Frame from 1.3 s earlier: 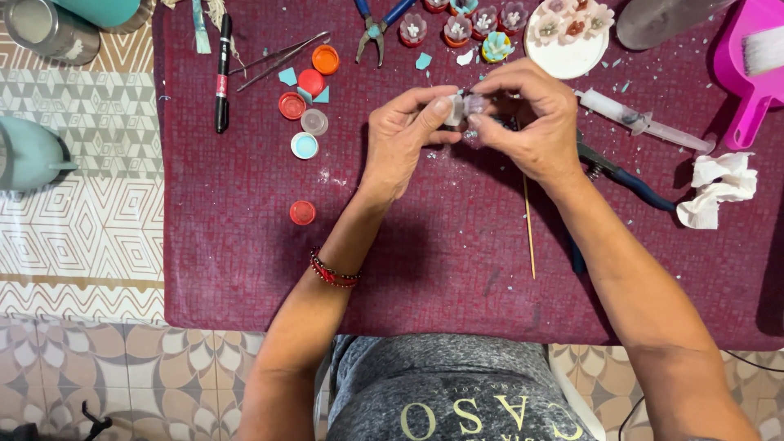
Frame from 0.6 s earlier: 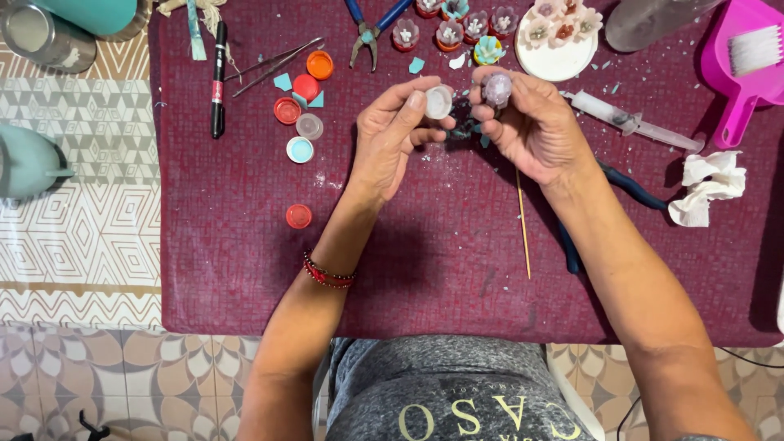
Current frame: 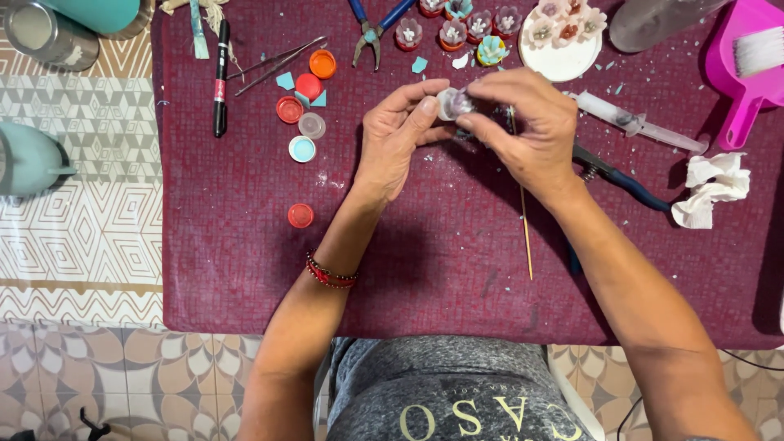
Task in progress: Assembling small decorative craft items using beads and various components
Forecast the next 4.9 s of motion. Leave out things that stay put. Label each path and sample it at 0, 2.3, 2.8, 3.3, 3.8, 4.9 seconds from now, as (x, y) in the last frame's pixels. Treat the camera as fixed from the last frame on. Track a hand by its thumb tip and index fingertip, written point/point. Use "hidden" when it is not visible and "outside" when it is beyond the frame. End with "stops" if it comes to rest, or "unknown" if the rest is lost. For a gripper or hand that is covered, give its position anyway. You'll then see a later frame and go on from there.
lilac flower in red cap: (510, 22) (510, 22) (510, 22) (483, 55) (449, 98) (448, 103)
left hand: (436, 104)/(444, 84) (445, 106)/(421, 52) (441, 105)/(419, 57) (425, 95)/(416, 51) (449, 114)/(443, 74) (444, 114)/(446, 89)

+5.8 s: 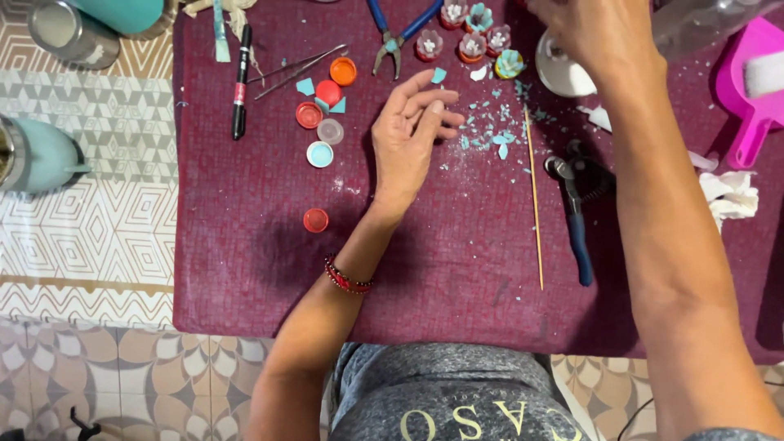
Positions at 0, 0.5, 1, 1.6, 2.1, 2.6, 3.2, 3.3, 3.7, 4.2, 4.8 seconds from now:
lilac flower in red cap: (499, 40) (497, 40) (496, 40) (466, 105) (469, 109) (471, 122) (470, 116) (470, 120) hidden hidden hidden
left hand: (441, 103)/(435, 73) (442, 102)/(432, 70) (443, 99)/(440, 60) (464, 117)/(462, 86) (465, 121)/(466, 92) (462, 116)/(473, 97) (455, 110)/(469, 92) (458, 110)/(467, 89) (435, 100)/(419, 69) (418, 101)/(409, 69) (409, 98)/(398, 65)
right hand: (528, 14)/(557, 11) (499, 53)/(515, 26) (499, 54)/(497, 39) (473, 119)/(467, 89) (479, 116)/(470, 93) (476, 134)/(468, 102) (473, 150)/(469, 85) (470, 142)/(465, 94) unknown

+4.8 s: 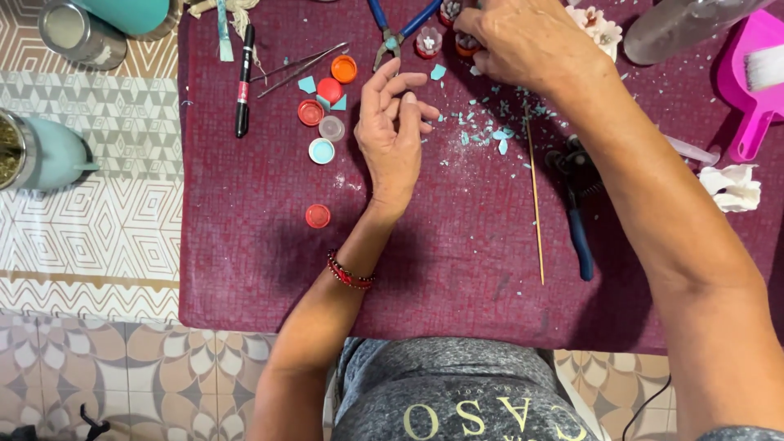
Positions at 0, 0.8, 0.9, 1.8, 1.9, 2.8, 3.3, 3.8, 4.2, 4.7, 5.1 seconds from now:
lilac flower in orange cap: (467, 42) (458, 96) (457, 96) (465, 98) (462, 98) (469, 87) (489, 47) (508, 8) stops
lilac flower in red cap: (451, 12) (451, 12) (451, 12) (451, 12) (451, 12) (451, 12) (451, 12) (451, 12) (450, 43) (450, 90) (458, 100)
left hand: (408, 95)/(396, 63) (454, 106)/(453, 75) (453, 107)/(453, 76) (453, 106)/(456, 74) (452, 106)/(457, 73) (451, 103)/(435, 56) (400, 92)/(383, 55) (400, 93)/(383, 54) (396, 91)/(381, 53) (446, 102)/(442, 70) (449, 104)/(450, 80)
right hand: (485, 53)/(472, 25) (463, 116)/(451, 75) (462, 116)/(453, 80) (468, 111)/(462, 73) (469, 103)/(464, 85) (475, 83)/(474, 44) unknown

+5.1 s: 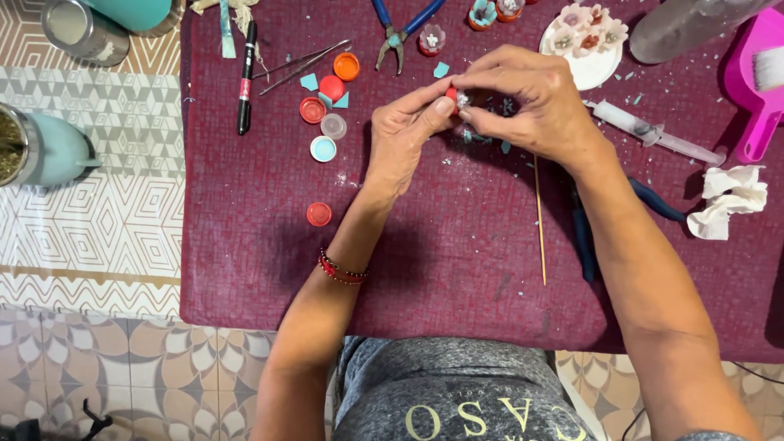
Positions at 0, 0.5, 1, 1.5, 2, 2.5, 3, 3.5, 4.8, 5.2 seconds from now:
lilac flower in red cap: (458, 100) (459, 95) (452, 92) (456, 92) (460, 96) (458, 97) (452, 96) (443, 89) (440, 94) (461, 103)
left hand: (449, 104)/(451, 80) (448, 101)/(452, 77) (436, 97)/(449, 71) (440, 100)/(450, 75) (445, 107)/(449, 77) (446, 104)/(453, 81) (442, 106)/(446, 76) (434, 101)/(436, 75) (427, 95)/(444, 74) (445, 98)/(445, 55)
right hand: (460, 106)/(452, 80) (469, 104)/(454, 69) (460, 109)/(457, 85) (464, 97)/(464, 98) (453, 109)/(455, 57) (459, 100)/(460, 89) (448, 109)/(457, 79) (453, 106)/(449, 94) (455, 135)/(441, 109) (451, 112)/(480, 56)

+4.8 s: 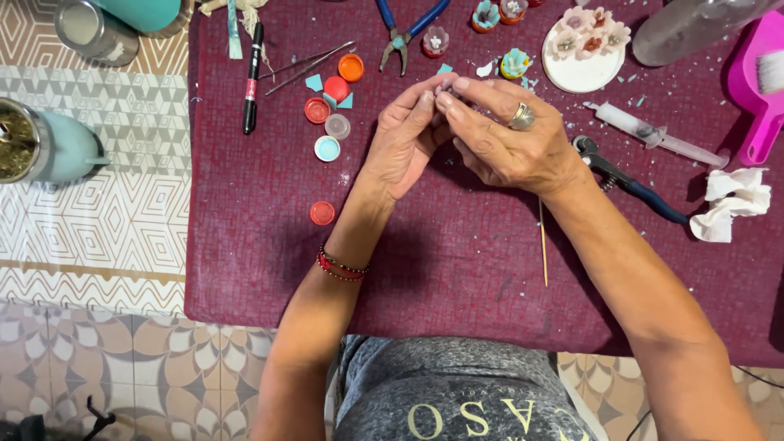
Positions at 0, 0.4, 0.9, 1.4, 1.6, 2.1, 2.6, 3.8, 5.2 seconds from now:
lilac flower in red cap: (443, 96) (464, 105) (468, 56) (472, 9) outside stops
lilac flower in red cap: (435, 42) (435, 42) (435, 42) (435, 42) (438, 37) (447, 26) (455, 15) stops
left hand: (430, 96)/(448, 76) (448, 99)/(448, 58) (390, 96)/(362, 57) (371, 102)/(349, 59) (373, 106)/(348, 57) (380, 101)/(345, 59) (392, 95)/(350, 58) (439, 126)/(439, 103) (536, 81)/(516, 1)
right hand: (457, 135)/(444, 110) (454, 114)/(482, 58) outside (435, 41)/(418, 25) (452, 63)/(424, 44) unknown

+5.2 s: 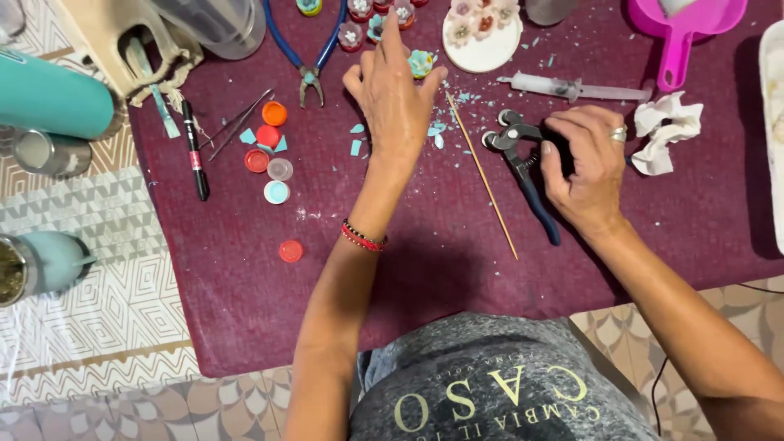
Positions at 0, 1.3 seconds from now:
blue flower in yellow cap: (420, 64) (314, 24)
left hand: (443, 73)/(391, 14) (324, 30)/(294, 12)

